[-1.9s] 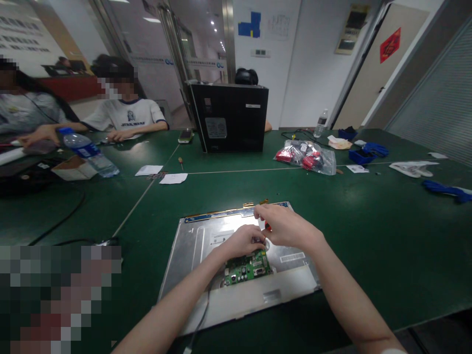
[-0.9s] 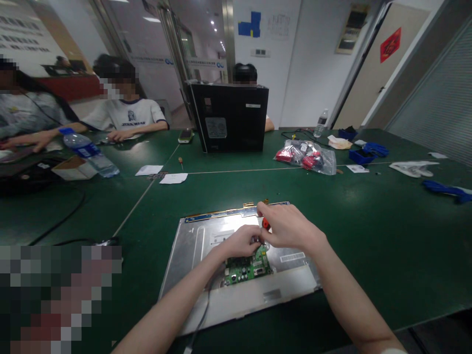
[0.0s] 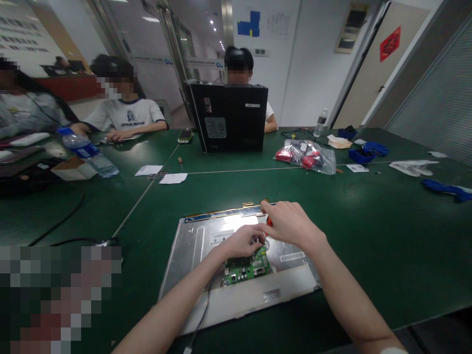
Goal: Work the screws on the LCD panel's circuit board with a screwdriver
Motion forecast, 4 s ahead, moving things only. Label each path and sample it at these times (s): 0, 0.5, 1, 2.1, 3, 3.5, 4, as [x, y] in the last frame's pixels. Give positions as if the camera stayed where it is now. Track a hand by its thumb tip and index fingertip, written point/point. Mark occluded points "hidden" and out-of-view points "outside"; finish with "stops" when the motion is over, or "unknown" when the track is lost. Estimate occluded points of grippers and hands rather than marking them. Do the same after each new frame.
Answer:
right hand: [261, 224]/[266, 216] [264, 222]/[264, 215] [261, 222]/[261, 215] [265, 233]/[257, 223] [261, 223]/[257, 214] [263, 224]/[257, 219] [264, 225]/[257, 219]

